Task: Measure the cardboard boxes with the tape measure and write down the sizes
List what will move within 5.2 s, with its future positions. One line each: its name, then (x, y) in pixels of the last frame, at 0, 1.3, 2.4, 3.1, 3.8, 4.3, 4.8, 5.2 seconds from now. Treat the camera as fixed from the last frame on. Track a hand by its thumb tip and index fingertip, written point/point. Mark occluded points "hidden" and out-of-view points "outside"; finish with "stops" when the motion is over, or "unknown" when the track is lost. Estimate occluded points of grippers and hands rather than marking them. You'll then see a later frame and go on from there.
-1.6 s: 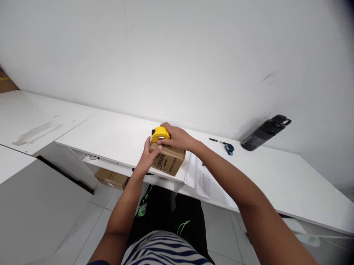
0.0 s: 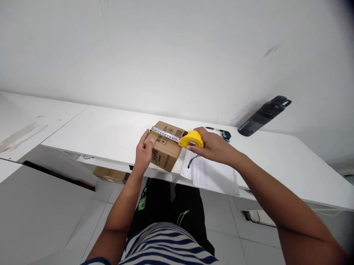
small cardboard box with yellow tape: (165, 146) (161, 139) stops
yellow tape measure: (191, 139) (179, 153) (196, 157) (198, 159) (199, 160) (199, 158) (199, 159) (199, 163)
red pen: (211, 144) (211, 144) (218, 139) (218, 139) (218, 140) (219, 139) (220, 139) (220, 143)
left hand: (152, 140)/(149, 130) (165, 172)/(154, 153) (203, 164)/(202, 157) (205, 167)/(203, 158) (206, 168)/(205, 156) (207, 164)/(196, 156) (206, 165)/(197, 157) (204, 169)/(197, 158)
right hand: (188, 148)/(192, 138) (177, 165)/(178, 142) (211, 135)/(208, 143) (208, 137)/(210, 144) (209, 137)/(211, 144) (210, 137)/(210, 144) (211, 137)/(211, 144) (211, 137)/(207, 141)

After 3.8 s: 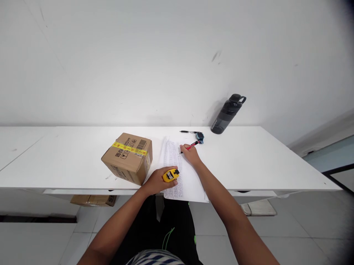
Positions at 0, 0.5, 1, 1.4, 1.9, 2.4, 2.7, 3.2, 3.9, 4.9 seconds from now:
small cardboard box with yellow tape: (128, 158) (128, 158) (128, 158) (128, 158) (128, 158) (128, 158) (134, 171) (134, 169) (135, 163) (137, 172)
yellow tape measure: (170, 174) (170, 172) (171, 173) (172, 177) (165, 197) (109, 164) (110, 148) (130, 151) (154, 159) (118, 145)
red pen: (190, 147) (191, 147) (191, 146) (192, 150) (167, 165) stops
left hand: (177, 183)/(177, 168) (177, 179)/(167, 171) (177, 179)/(170, 171) (177, 184)/(170, 171) (160, 219)/(160, 182) (107, 188)/(105, 162) (122, 184)/(118, 166) (122, 180)/(119, 164) (121, 176)/(118, 162) (118, 166)/(116, 157)
right hand: (181, 146)/(184, 153) (182, 146)/(184, 153) (183, 146)/(185, 153) (183, 146)/(181, 149) (180, 205)/(174, 162) (102, 176)/(111, 149) (108, 151)/(101, 136) (128, 159)/(127, 139) (153, 167)/(153, 145) (115, 153)/(117, 132)

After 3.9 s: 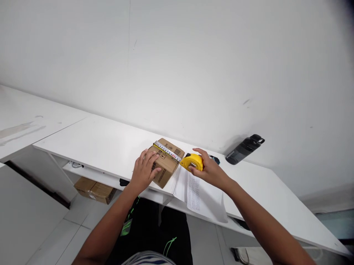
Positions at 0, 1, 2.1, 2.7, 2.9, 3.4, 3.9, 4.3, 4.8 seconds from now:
small cardboard box with yellow tape: (165, 162) (165, 170) (165, 164) (155, 165) (155, 166) (165, 179) (165, 172) stops
yellow tape measure: (192, 162) (163, 142) (195, 158) (177, 163) (172, 166) (157, 152) (191, 167) (200, 172) (200, 171)
left hand: (159, 168)/(158, 156) (158, 158)/(157, 151) (157, 157)/(157, 151) (140, 168)/(134, 160) (144, 162)/(139, 155) (152, 163)/(151, 153) stops
right hand: (190, 168)/(191, 151) (161, 147)/(164, 132) (192, 161)/(198, 150) (182, 160)/(177, 163) (175, 163)/(171, 162) (156, 158)/(153, 146) (193, 175)/(187, 162) (203, 179)/(197, 167) (202, 179)/(197, 166)

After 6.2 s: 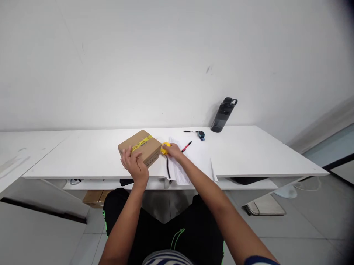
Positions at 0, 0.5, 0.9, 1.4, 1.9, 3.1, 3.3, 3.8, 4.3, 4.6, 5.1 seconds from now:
small cardboard box with yellow tape: (141, 149) (135, 139) stops
yellow tape measure: (165, 149) (157, 143) (157, 143) (157, 143) (157, 143) (157, 143) (157, 143) (157, 143) (157, 143) (157, 143) (152, 148)
red pen: (186, 146) (186, 146) (178, 151) (190, 145) (189, 146) (189, 147) (188, 146) (188, 146) (189, 145) (193, 146) (186, 148)
stack of white paper sheets: (191, 162) (191, 162) (181, 170) stops
left hand: (136, 157)/(140, 153) (136, 138)/(136, 136) (179, 157)/(176, 147) (178, 159)/(173, 145) (177, 159)/(174, 145) (177, 160)/(174, 147) (177, 160)/(174, 147) (176, 160)/(174, 147) (177, 160)/(173, 147) (167, 148)/(168, 147) (152, 153)/(147, 147)
right hand: (163, 146)/(165, 147) (190, 141)/(186, 138) (185, 149)/(181, 148) (184, 139)/(181, 145) (178, 144)/(183, 150) (179, 145)/(182, 151) (178, 145)/(181, 151) (178, 145)/(182, 151) (180, 144)/(184, 150) (184, 141)/(183, 145) (194, 140)/(190, 137)

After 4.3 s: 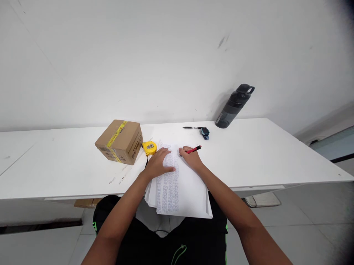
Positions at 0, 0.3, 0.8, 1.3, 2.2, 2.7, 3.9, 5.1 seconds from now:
small cardboard box with yellow tape: (120, 141) (120, 141) (120, 141) (120, 141) (123, 161) (131, 168) (123, 165) (121, 167)
yellow tape measure: (150, 147) (150, 147) (145, 153) (166, 167) (173, 158) (103, 149) (150, 140) (142, 151)
red pen: (191, 151) (195, 153) (185, 156) stops
left hand: (175, 170)/(171, 152) (163, 157)/(165, 154) (144, 162)/(138, 154) (158, 181)/(159, 164) (107, 181)/(112, 165) (96, 167)/(87, 159) (94, 164)/(93, 157) (109, 161)/(107, 157)
right hand: (179, 150)/(184, 157) (184, 146)/(182, 149) (197, 144)/(191, 139) (166, 169)/(166, 155) (163, 169)/(173, 147) (91, 158)/(89, 147) (138, 148)/(138, 134) (136, 161)/(137, 146)

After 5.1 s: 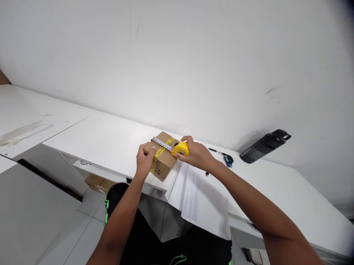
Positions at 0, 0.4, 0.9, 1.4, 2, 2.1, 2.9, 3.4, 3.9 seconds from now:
small cardboard box with yellow tape: (162, 155) (167, 155) (155, 166) (146, 169) (153, 175) (154, 175) (161, 167) (160, 174) (159, 169)
yellow tape measure: (180, 149) (188, 154) (195, 146) (171, 149) (137, 144) (142, 146) (186, 153) (147, 144) (175, 155)
left hand: (154, 147)/(150, 144) (154, 146)/(150, 143) (131, 151)/(130, 146) (112, 157)/(112, 153) (141, 163)/(121, 151) (142, 162)/(122, 152) (149, 160)/(141, 150) (148, 162)/(138, 153) (149, 163)/(145, 152)
right hand: (178, 154)/(181, 143) (184, 160)/(188, 147) (192, 144)/(200, 135) (164, 153)/(173, 136) (138, 154)/(135, 131) (142, 155)/(138, 135) (185, 161)/(184, 143) (146, 151)/(145, 131) (172, 162)/(170, 145)

